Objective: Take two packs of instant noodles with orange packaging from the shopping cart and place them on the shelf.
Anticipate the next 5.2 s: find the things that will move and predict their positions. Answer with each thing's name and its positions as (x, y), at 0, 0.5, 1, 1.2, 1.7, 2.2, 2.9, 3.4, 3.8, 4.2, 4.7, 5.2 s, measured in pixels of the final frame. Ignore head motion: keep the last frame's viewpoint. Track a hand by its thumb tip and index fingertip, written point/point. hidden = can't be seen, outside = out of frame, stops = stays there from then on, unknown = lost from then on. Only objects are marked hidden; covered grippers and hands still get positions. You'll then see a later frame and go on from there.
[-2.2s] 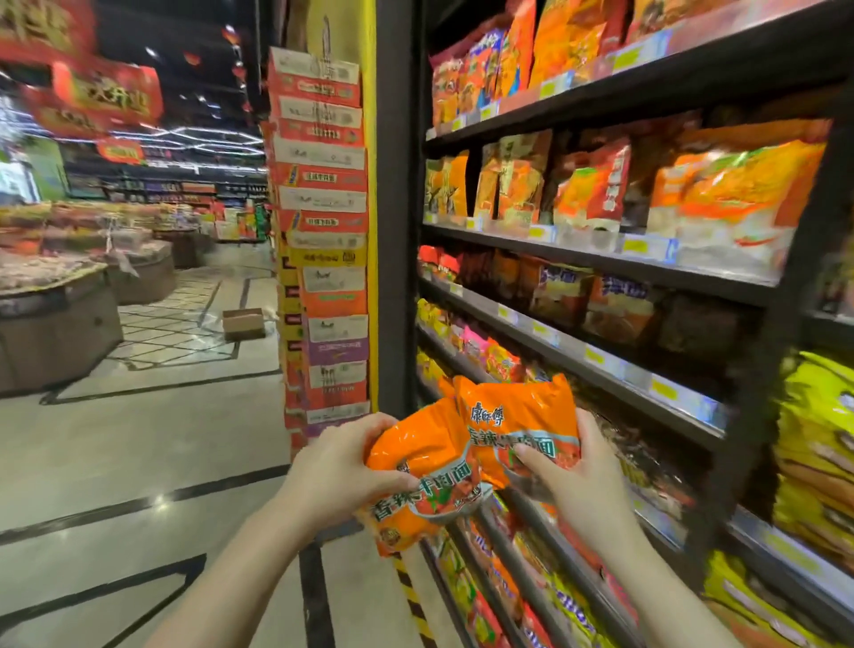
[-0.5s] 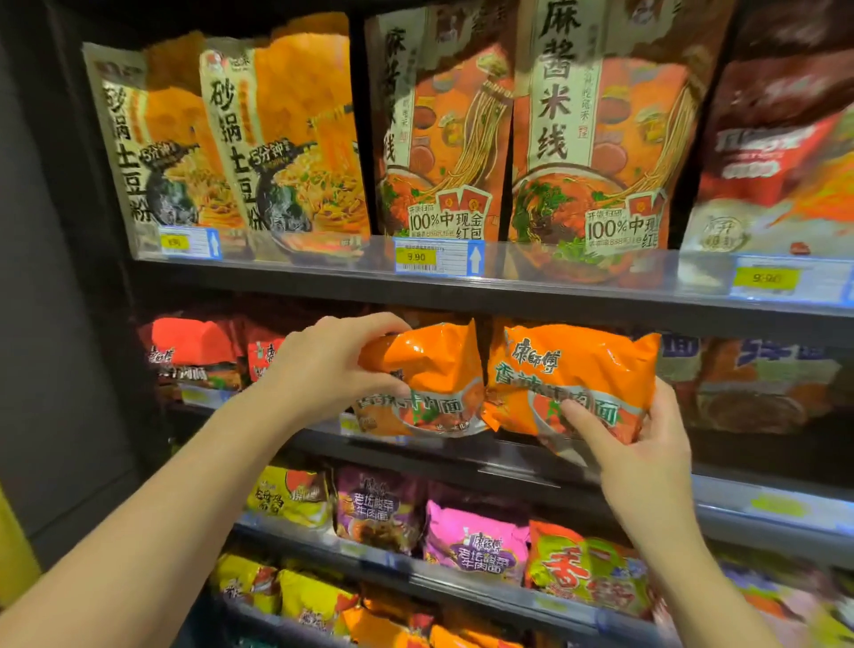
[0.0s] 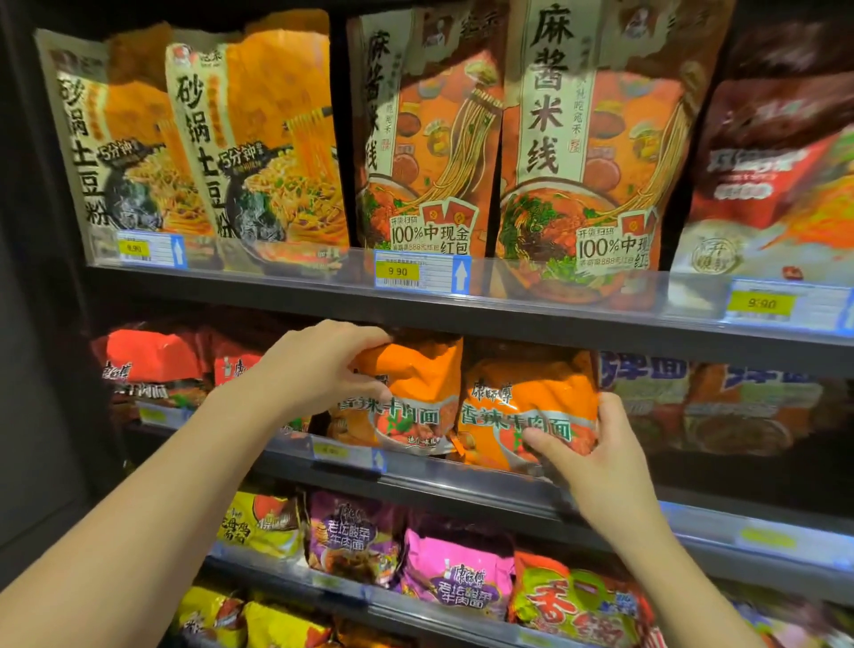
orange instant noodle pack: (404, 394) (389, 405) (379, 413) (379, 414) (390, 416) (320, 396) hidden hidden hidden hidden hidden hidden
orange instant noodle pack: (528, 410) (514, 413) (510, 429) (509, 429) (507, 429) (513, 449) (513, 449) hidden hidden hidden hidden hidden
left hand: (397, 391)/(391, 355) (381, 396)/(386, 361) (372, 403)/(372, 381) (371, 407)/(375, 354) (396, 422)/(406, 337) (483, 460)/(490, 344) outside unknown
right hand: (527, 434)/(562, 412) (521, 443)/(553, 418) (526, 486)/(526, 428) (529, 476)/(543, 424) (538, 462)/(576, 368) (591, 512)/(616, 384) outside unknown

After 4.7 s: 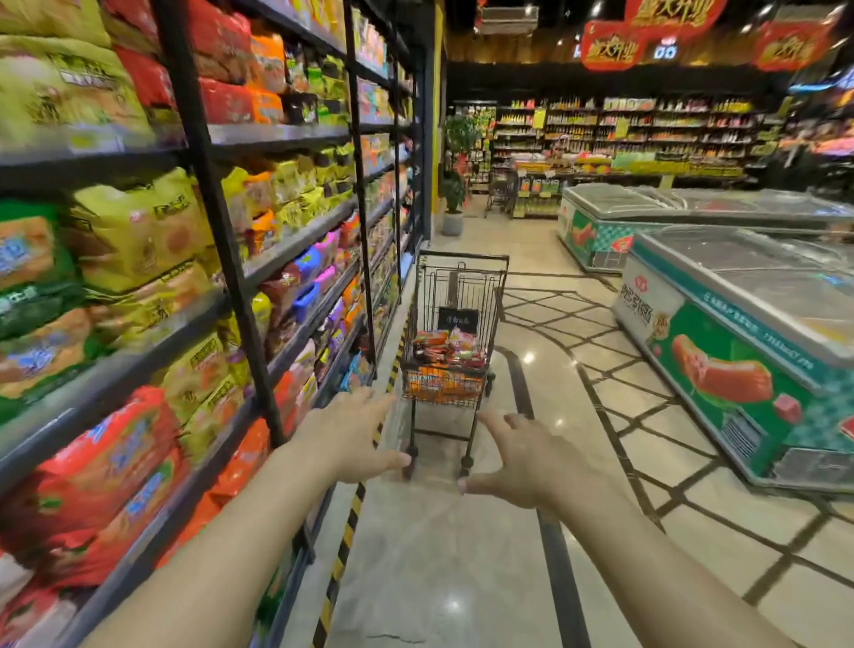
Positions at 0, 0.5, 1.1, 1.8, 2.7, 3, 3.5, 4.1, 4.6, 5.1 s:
orange instant noodle pack: hidden hidden hidden (432, 357) (436, 368) (436, 365) (434, 367) (427, 313) (398, 241) (351, 222)
orange instant noodle pack: hidden hidden (463, 375) (463, 375) (460, 374) (459, 371) (456, 370) (457, 321) (434, 233) (374, 213)
left hand: (414, 453)/(399, 386) (450, 331)/(435, 308) (433, 308)/(424, 301) (428, 359)/(420, 358) (437, 366)/(425, 367) (434, 365)/(429, 361) (431, 361)/(423, 365) (424, 302)/(416, 305) (394, 231)/(384, 235) (343, 216)/(322, 213)
right hand: (453, 483)/(476, 406) (472, 343)/(483, 322) (452, 314)/(469, 310) (457, 361)/(470, 367) (455, 372)/(470, 378) (457, 370)/(468, 369) (452, 372)/(460, 370) (455, 321)/(461, 318) (432, 233)/(440, 229) (374, 215)/(380, 207)

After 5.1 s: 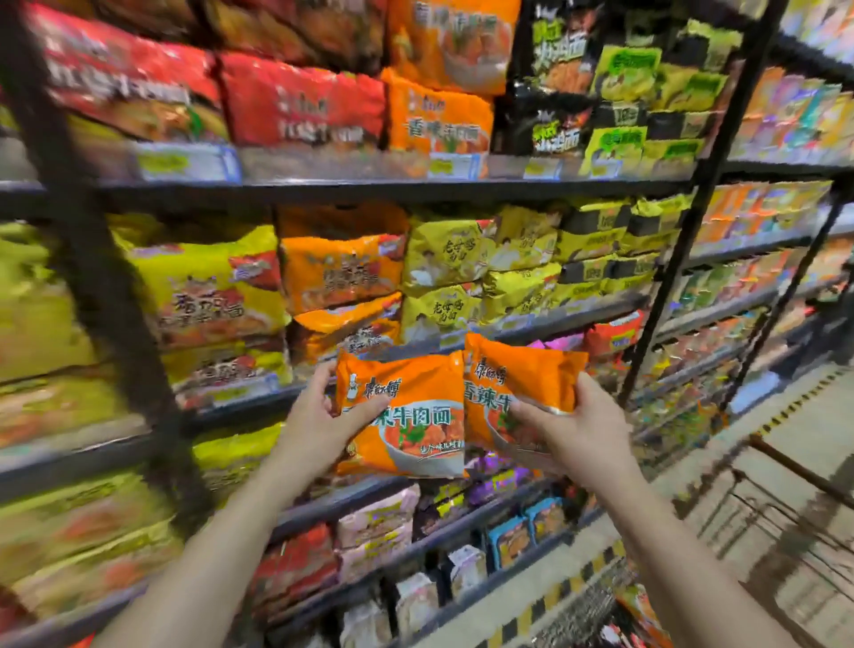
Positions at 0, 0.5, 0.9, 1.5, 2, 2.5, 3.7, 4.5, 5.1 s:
orange instant noodle pack: (403, 414) outside hidden hidden hidden hidden hidden hidden hidden
orange instant noodle pack: (520, 398) outside hidden hidden hidden hidden hidden hidden hidden
left hand: (389, 393)/(359, 361) outside unknown
right hand: (513, 405)/(541, 393) outside unknown

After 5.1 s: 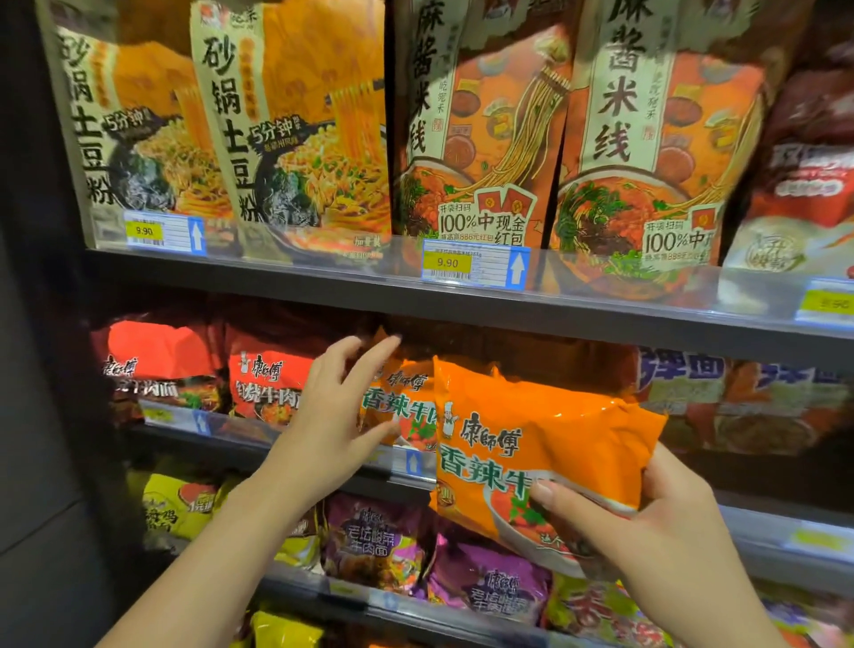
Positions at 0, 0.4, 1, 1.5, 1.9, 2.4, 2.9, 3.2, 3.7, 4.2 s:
orange instant noodle pack: (536, 462) (516, 458) (404, 400) (418, 381) (426, 384) (408, 394) (408, 394) (408, 394) hidden hidden
left hand: (399, 424)/(391, 339) (382, 432)/(360, 358) (379, 470)/(352, 377) (382, 430)/(367, 360) (384, 417)/(384, 367) (392, 485)/(402, 378) outside/(584, 499) outside unknown
right hand: (541, 507)/(565, 429) (518, 499)/(536, 436) (391, 417)/(423, 374) (440, 480)/(430, 421) (395, 487)/(421, 456) (411, 472)/(439, 395) outside/(726, 514) outside unknown

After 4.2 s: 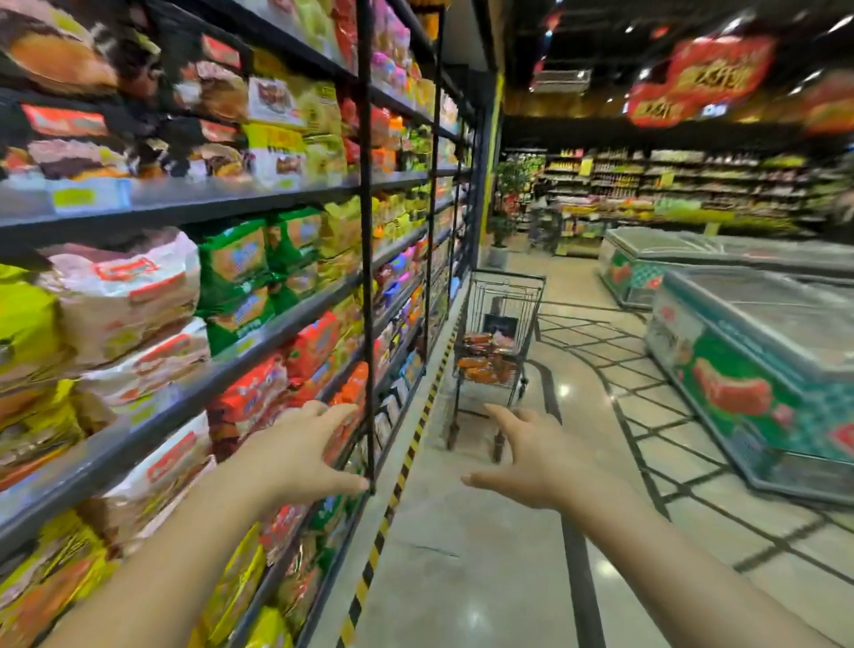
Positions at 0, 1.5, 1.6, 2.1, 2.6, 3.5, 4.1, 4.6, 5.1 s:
orange instant noodle pack: hidden (477, 365) (477, 365) (477, 365) (477, 365) (477, 361) (485, 311) (472, 251) (460, 227)
orange instant noodle pack: hidden (501, 365) (501, 365) (501, 365) (501, 365) (500, 363) (509, 309) (502, 251) (489, 228)
left hand: (373, 485)/(358, 401) (488, 297)/(481, 288) (487, 294)/(480, 286) (486, 303)/(478, 300) (483, 331)/(473, 338) (479, 358)/(471, 356) (486, 303)/(477, 306) (472, 251)/(465, 245) (464, 231)/(452, 222)
right hand: (457, 474)/(484, 399) (503, 297)/(515, 290) (501, 294)/(514, 288) (501, 306)/(511, 304) (502, 330)/(512, 330) (501, 359)/(506, 359) (510, 308)/(512, 304) (501, 249)/(504, 246) (491, 226)/(492, 221)

